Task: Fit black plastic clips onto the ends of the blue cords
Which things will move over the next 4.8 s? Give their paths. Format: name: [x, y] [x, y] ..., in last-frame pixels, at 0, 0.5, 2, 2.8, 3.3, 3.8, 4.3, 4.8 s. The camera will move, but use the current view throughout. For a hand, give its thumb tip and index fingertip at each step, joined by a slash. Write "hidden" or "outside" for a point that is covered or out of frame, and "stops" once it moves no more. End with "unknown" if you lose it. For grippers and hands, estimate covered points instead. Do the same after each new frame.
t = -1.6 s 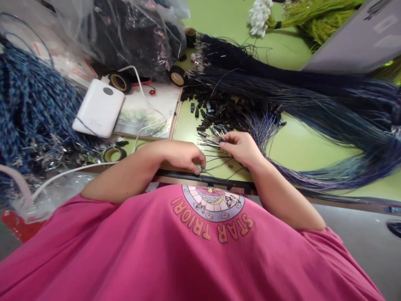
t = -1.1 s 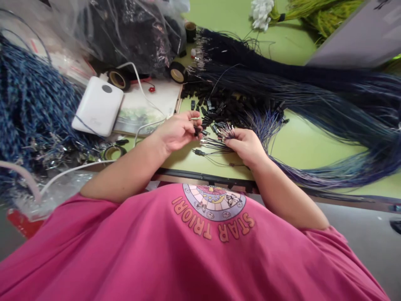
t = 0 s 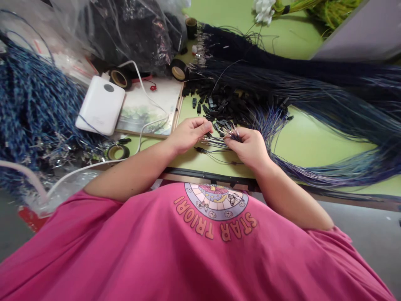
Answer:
bunch of blue cords with metal tips: [233, 135] [234, 134] [231, 132] [233, 134] [229, 135] [228, 134] [225, 132] [227, 135]
small handful of black plastic clips: [207, 134] [214, 132] [205, 138] [210, 135] [210, 136] [212, 138] [204, 155] [203, 130]
left hand: [217, 124]/[212, 132] [216, 136]/[217, 133] [210, 146]/[214, 142] [215, 141]/[216, 136] [215, 141]/[218, 139] [219, 143]/[220, 139] [203, 162]/[210, 160] [212, 141]/[209, 130]

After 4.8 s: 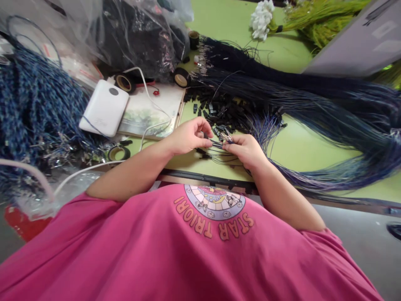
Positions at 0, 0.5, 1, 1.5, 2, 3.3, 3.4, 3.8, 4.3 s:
bunch of blue cords with metal tips: [227, 140] [232, 138] [230, 140] [227, 141] [226, 141] [240, 141] [240, 141] [240, 141] [246, 132]
small handful of black plastic clips: [204, 135] [210, 138] [210, 138] [211, 140] [212, 143] [215, 143] [215, 143] [215, 142] hidden
left hand: [213, 145]/[209, 135] [215, 146]/[216, 136] [214, 143]/[216, 138] [214, 146]/[218, 141] stops
right hand: [223, 146]/[223, 150] [226, 143]/[225, 147] [226, 144]/[233, 152] [223, 145]/[233, 153] [222, 144]/[226, 152] [228, 146]/[227, 146] [230, 146]/[229, 147] [231, 144]/[230, 149] [237, 132]/[231, 137]

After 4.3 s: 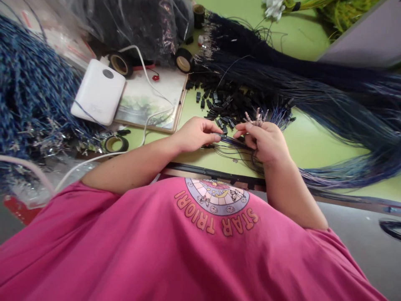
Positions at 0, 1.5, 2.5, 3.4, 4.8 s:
bunch of blue cords with metal tips: [253, 124] [236, 124] [241, 127] [239, 130] [238, 131]
handful of black plastic clips: hidden [216, 102] [193, 103] [207, 129] [207, 130]
left hand: [222, 140]/[222, 135] [223, 115]/[220, 90] [205, 86]/[202, 94] [212, 128]/[210, 122] [219, 120]/[216, 125]
right hand: [243, 124]/[236, 129] [234, 132]/[232, 135] [238, 134]/[240, 137] [233, 136]/[232, 139] [231, 136]/[231, 139]

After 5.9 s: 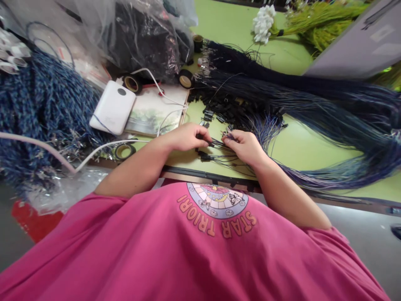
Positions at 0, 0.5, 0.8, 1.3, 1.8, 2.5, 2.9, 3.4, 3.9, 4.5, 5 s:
bunch of blue cords with metal tips: [229, 135] [226, 138] [235, 139] [240, 142] [235, 139] [226, 140] [228, 139] [232, 137] [234, 139] [235, 138] [230, 142]
handful of black plastic clips: [202, 138] [203, 142] [208, 138] [207, 137] [207, 136] [195, 131] [200, 135] [203, 138] [206, 131] [207, 133] [208, 137]
left hand: [208, 147]/[211, 144] [208, 152]/[211, 150] [218, 145]/[218, 142] [219, 142]/[217, 139] [216, 145]/[216, 143] [205, 122]/[202, 124] [211, 135]/[210, 131] [216, 131]/[217, 135] [215, 135]/[213, 134] [216, 139]/[217, 134] [219, 141]/[217, 140]
right hand: [224, 139]/[223, 145] [224, 145]/[223, 147] [229, 141]/[228, 145] [233, 142]/[233, 148] [227, 142]/[227, 144] [222, 143]/[223, 149] [224, 145]/[227, 146] [227, 143]/[226, 145] [227, 143]/[226, 146] [229, 143]/[227, 144] [224, 144]/[225, 149]

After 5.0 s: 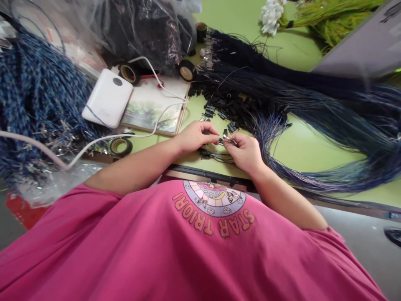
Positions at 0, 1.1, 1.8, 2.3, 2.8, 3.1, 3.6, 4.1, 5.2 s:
bunch of blue cords with metal tips: [231, 140] [237, 138] [236, 142] [236, 131] [229, 137] [229, 139] [232, 138] [229, 144] [232, 131]
handful of black plastic clips: [209, 134] [207, 133] [207, 134] [202, 144] [199, 137] [205, 132] [207, 130] [208, 138] [204, 142]
left hand: [220, 139]/[217, 137] [216, 142]/[217, 138] [216, 141]/[216, 137] [206, 156]/[212, 154] [209, 135]/[217, 128] [216, 139]/[214, 134] [217, 138]/[215, 133] [215, 143]/[218, 141] [208, 153]/[210, 149]
right hand: [225, 142]/[225, 147] [230, 140]/[227, 142] [233, 141]/[234, 150] [230, 138]/[226, 137] [226, 143]/[224, 143] [226, 144]/[226, 145] [227, 142]/[226, 142] [227, 144]/[225, 148] [226, 138]/[223, 141]

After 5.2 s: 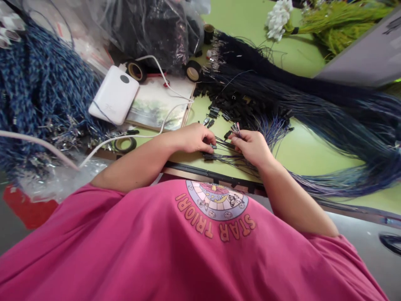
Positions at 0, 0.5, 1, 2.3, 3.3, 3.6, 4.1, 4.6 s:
bunch of blue cords with metal tips: [236, 132] [236, 134] [237, 141] [242, 142] [233, 147] [234, 137] [232, 140] [239, 140]
handful of black plastic clips: [208, 142] [208, 140] [209, 135] [209, 134] [210, 137] [202, 147] [207, 132] [215, 134]
left hand: [213, 153]/[214, 150] [209, 149]/[212, 144] [216, 145]/[219, 141] [216, 145]/[218, 142] [218, 147]/[219, 146] [205, 157]/[209, 155] [218, 140]/[218, 139] [220, 137]/[221, 137]

